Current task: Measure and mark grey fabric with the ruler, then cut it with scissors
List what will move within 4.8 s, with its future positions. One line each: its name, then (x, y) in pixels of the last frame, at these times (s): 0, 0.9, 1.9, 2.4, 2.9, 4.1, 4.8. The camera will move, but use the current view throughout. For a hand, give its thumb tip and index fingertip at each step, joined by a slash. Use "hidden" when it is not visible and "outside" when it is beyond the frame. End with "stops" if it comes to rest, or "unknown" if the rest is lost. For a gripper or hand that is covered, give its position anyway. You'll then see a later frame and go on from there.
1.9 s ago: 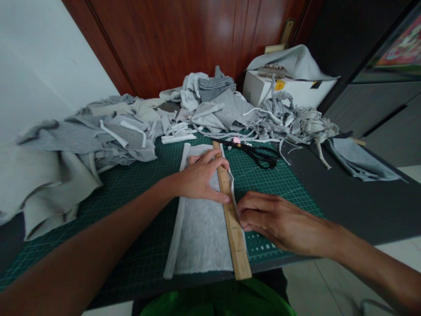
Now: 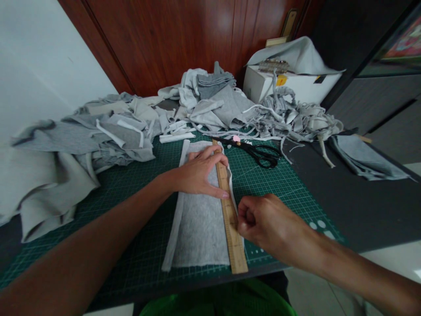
wooden ruler: (227, 202) (228, 198) (229, 199) (228, 203) (224, 194) stops
right hand: (244, 220)/(243, 226) (251, 235)/(243, 238) (260, 250)/(259, 260) (229, 212)/(220, 196) (229, 160)/(221, 156) (223, 157)/(220, 152) (224, 157)/(220, 151)

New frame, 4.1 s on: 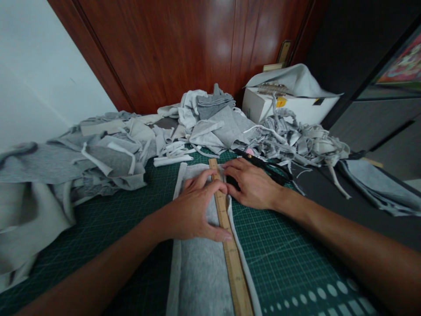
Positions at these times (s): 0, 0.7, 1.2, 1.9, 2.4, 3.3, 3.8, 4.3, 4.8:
left hand: (228, 243)/(228, 195) (229, 243)/(227, 195) (228, 244)/(227, 193) (229, 244)/(226, 192) (230, 242)/(227, 185) stops
right hand: (225, 185)/(222, 179) (226, 186)/(222, 178) (230, 192)/(220, 171) (226, 214)/(221, 185) (224, 213)/(221, 200) (229, 202)/(220, 192) (227, 202)/(217, 184) (218, 202)/(221, 187) (225, 208)/(219, 175)

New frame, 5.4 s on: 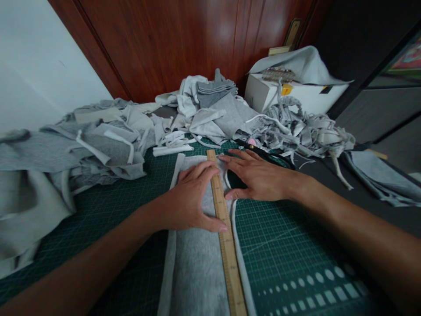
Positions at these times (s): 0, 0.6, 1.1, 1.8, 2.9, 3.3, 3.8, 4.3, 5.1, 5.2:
left hand: (226, 233)/(224, 176) (228, 234)/(217, 164) (228, 231)/(216, 163) (229, 231)/(223, 166) (224, 235)/(213, 165) (225, 236)/(218, 170) (226, 233)/(218, 177) (226, 235)/(221, 173) stops
right hand: (225, 202)/(219, 164) (226, 200)/(211, 169) (224, 198)/(210, 176) (225, 202)/(216, 178) (224, 203)/(218, 164) stops

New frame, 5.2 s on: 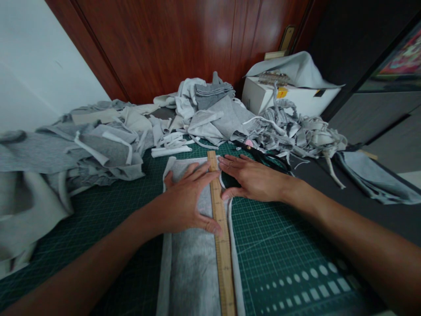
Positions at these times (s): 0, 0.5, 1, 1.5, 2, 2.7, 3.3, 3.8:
wooden ruler: (220, 225) (221, 226) (222, 226) (224, 232) (225, 232) stops
right hand: (222, 203)/(216, 166) (227, 203)/(213, 170) (227, 201)/(222, 201) (229, 219)/(231, 200) (235, 242)/(234, 202) (231, 256)/(228, 202) (240, 258)/(229, 202) (236, 265)/(228, 207)

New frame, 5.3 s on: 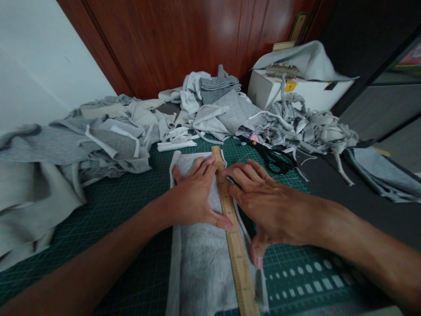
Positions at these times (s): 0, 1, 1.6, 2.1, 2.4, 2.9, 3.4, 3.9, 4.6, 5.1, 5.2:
pink tailor's chalk: (254, 139) (254, 139) (254, 139) (254, 139) (254, 139) (254, 139) (253, 133) (208, 146) (224, 147) (223, 152) (223, 153)
right hand: (244, 263)/(222, 191) (249, 264)/(217, 176) (252, 266)/(217, 178) (253, 268)/(216, 178) (248, 262)/(219, 177) (279, 133)/(269, 136) (252, 137)/(253, 140) (204, 140)/(213, 145) (221, 146)/(224, 146) (221, 154)/(225, 151) (222, 155)/(225, 152)

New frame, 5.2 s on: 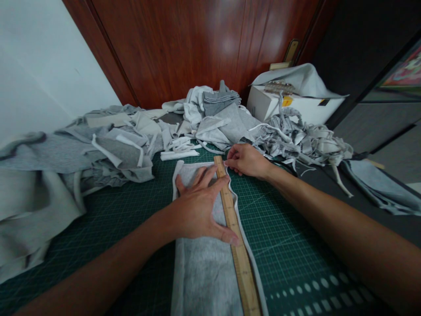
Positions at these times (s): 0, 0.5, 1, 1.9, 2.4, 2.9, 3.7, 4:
left hand: (242, 243)/(229, 179) (242, 244)/(224, 172) (240, 242)/(223, 171) (242, 244)/(225, 170) (243, 244)/(226, 172) (240, 240)/(229, 176) (243, 249)/(233, 182) (243, 250)/(233, 183)

